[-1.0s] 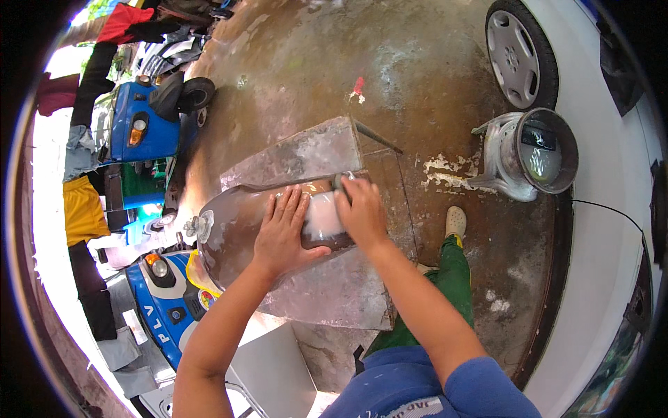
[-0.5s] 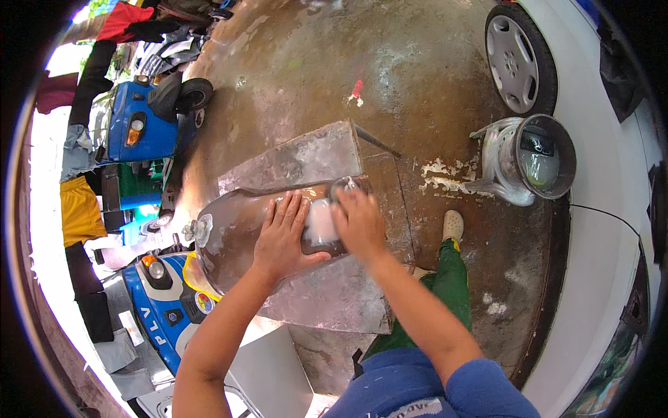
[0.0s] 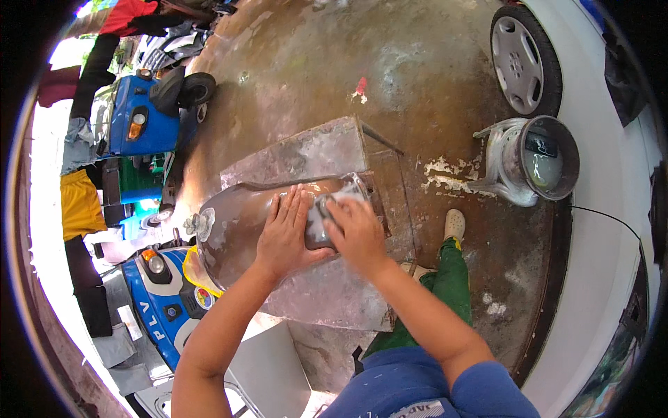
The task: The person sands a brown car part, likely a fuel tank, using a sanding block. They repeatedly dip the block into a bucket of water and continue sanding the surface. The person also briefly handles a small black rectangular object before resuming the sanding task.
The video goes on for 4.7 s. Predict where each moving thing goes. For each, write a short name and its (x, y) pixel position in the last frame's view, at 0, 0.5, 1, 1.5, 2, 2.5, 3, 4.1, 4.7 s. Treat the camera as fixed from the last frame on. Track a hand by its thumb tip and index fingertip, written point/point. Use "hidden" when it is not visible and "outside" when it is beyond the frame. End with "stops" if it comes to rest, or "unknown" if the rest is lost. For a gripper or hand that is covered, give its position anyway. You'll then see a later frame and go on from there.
small dark sanding block: (327, 208) (334, 177) (334, 219) (334, 217) (328, 216) (336, 177) (329, 215) (304, 185) (326, 234)
left hand: (332, 250)/(307, 191) (333, 251)/(308, 188) (333, 251)/(309, 190) (331, 251)/(308, 191) (333, 252)/(308, 191) (334, 250)/(310, 188) (333, 251)/(309, 190) (319, 254)/(285, 182) (316, 244)/(286, 179)
right hand: (332, 213)/(334, 196) (333, 199)/(333, 180) (337, 232)/(334, 212) (340, 230)/(336, 210) (332, 227)/(329, 207) (337, 202)/(336, 181) (338, 226)/(333, 208) (314, 206)/(306, 191) (326, 244)/(319, 227)

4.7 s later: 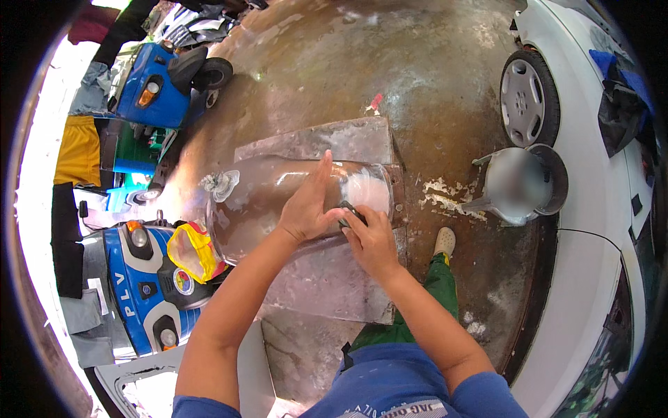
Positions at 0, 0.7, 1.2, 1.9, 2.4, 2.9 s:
small dark sanding block: (349, 213) (350, 205) (355, 186) (373, 197) (350, 199) (377, 176)
left hand: (347, 215)/(324, 153) (347, 206)/(335, 158) (348, 204)/(341, 160) (347, 201)/(343, 163) (344, 199)/(343, 163) (344, 195)/(344, 160)
right hand: (346, 223)/(344, 205) (347, 216)/(351, 198) (352, 202)/(359, 184) (361, 214)/(369, 198) (351, 206)/(359, 191) (366, 188)/(375, 177)

